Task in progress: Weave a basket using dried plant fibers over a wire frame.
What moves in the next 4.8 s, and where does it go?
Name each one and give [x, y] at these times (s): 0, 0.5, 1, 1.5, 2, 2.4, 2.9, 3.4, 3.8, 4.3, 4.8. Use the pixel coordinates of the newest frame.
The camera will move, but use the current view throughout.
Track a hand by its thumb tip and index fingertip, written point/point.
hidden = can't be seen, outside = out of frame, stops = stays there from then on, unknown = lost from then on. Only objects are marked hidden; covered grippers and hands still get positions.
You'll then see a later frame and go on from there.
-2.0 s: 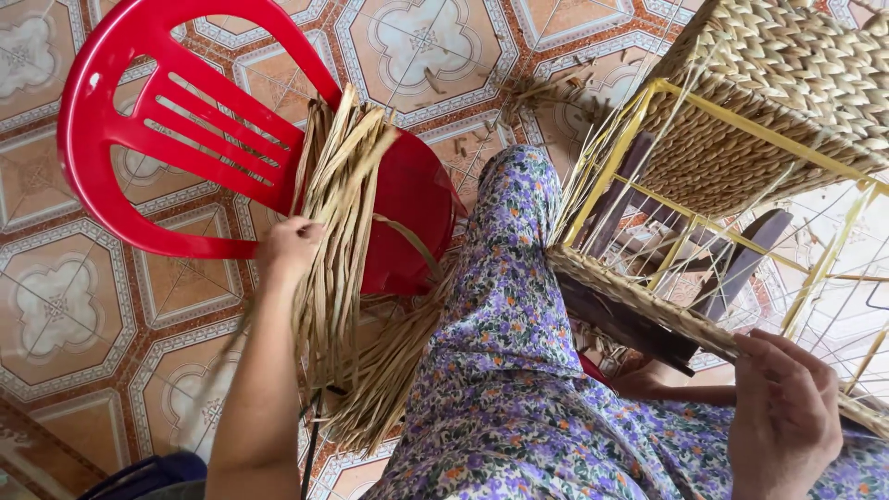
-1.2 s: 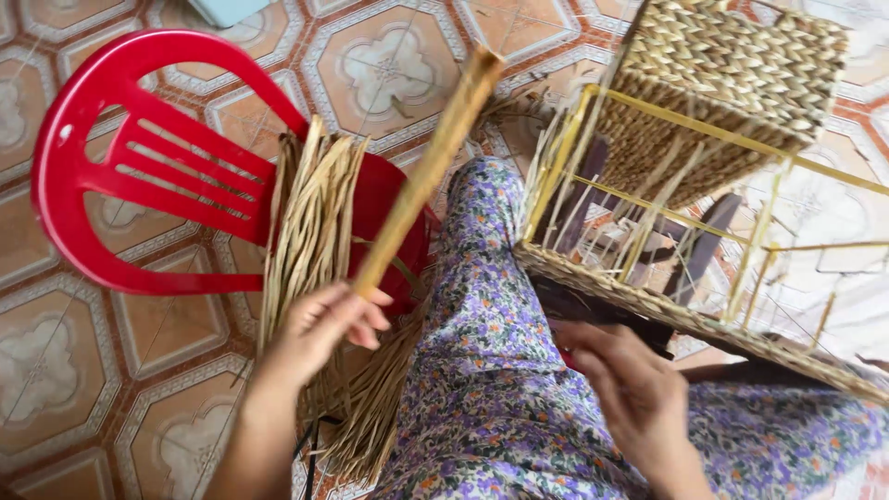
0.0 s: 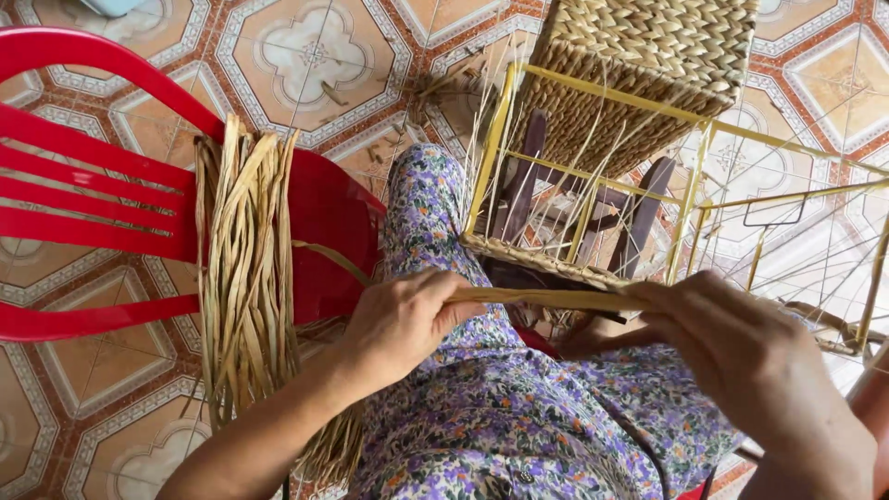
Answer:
long dried fiber strand: [611, 301] [607, 353] [615, 362] [571, 333] [516, 261] [516, 265] [516, 260] [537, 279] [538, 278] [514, 294] [526, 294]
left hand: [474, 308]/[469, 304] [560, 351]/[547, 330] [530, 343]/[541, 345] [452, 269]/[462, 279] [461, 209]/[471, 212] [463, 212]/[487, 209] [453, 212]/[467, 204] [412, 198]/[416, 202] [425, 216]/[439, 213] [493, 272]/[483, 241] [477, 243]/[482, 217]
right hand: [638, 332]/[632, 293] [608, 357]/[608, 377] [619, 364]/[619, 373] [528, 339]/[532, 313] [489, 259]/[488, 212] [480, 249]/[476, 218] [479, 246]/[476, 224] [511, 269]/[517, 239] [528, 286]/[541, 266] [518, 309]/[524, 277] [565, 275]/[561, 265]

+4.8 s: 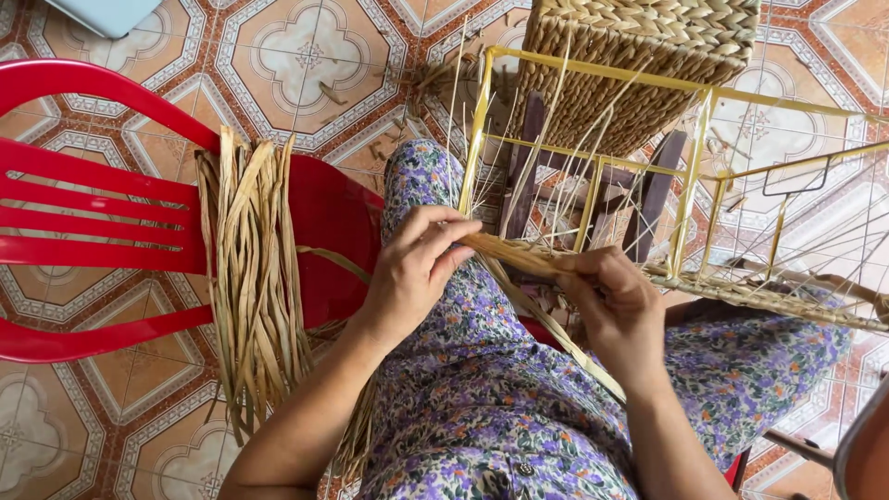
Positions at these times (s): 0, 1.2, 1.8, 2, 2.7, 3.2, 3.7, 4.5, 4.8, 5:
long dried fiber strand: [525, 300] [490, 287] [519, 306] [520, 317] [603, 224] [597, 267] [571, 272] [542, 311] [553, 297] [537, 290]
yellow wire basket frame: [674, 194] [680, 204] [673, 199] [668, 198] [674, 199] [674, 196] [678, 198] [662, 229] [661, 209] [665, 212]
left hand: [472, 250]/[474, 224] [483, 234]/[477, 228] [476, 226]/[484, 225] [478, 225]/[480, 219] [493, 235]/[486, 229] [505, 231]/[500, 229] [474, 232]/[473, 218] [480, 244]/[478, 238] [486, 235]/[478, 228] [480, 233]/[477, 229]
right hand: [566, 278]/[561, 268] [505, 284]/[499, 260] [547, 282]/[568, 278] [566, 306]/[576, 299] [537, 280]/[532, 261] [545, 284]/[541, 266] [592, 287]/[610, 288] [600, 308]/[617, 302] [609, 341]/[626, 326] [504, 332]/[525, 288]

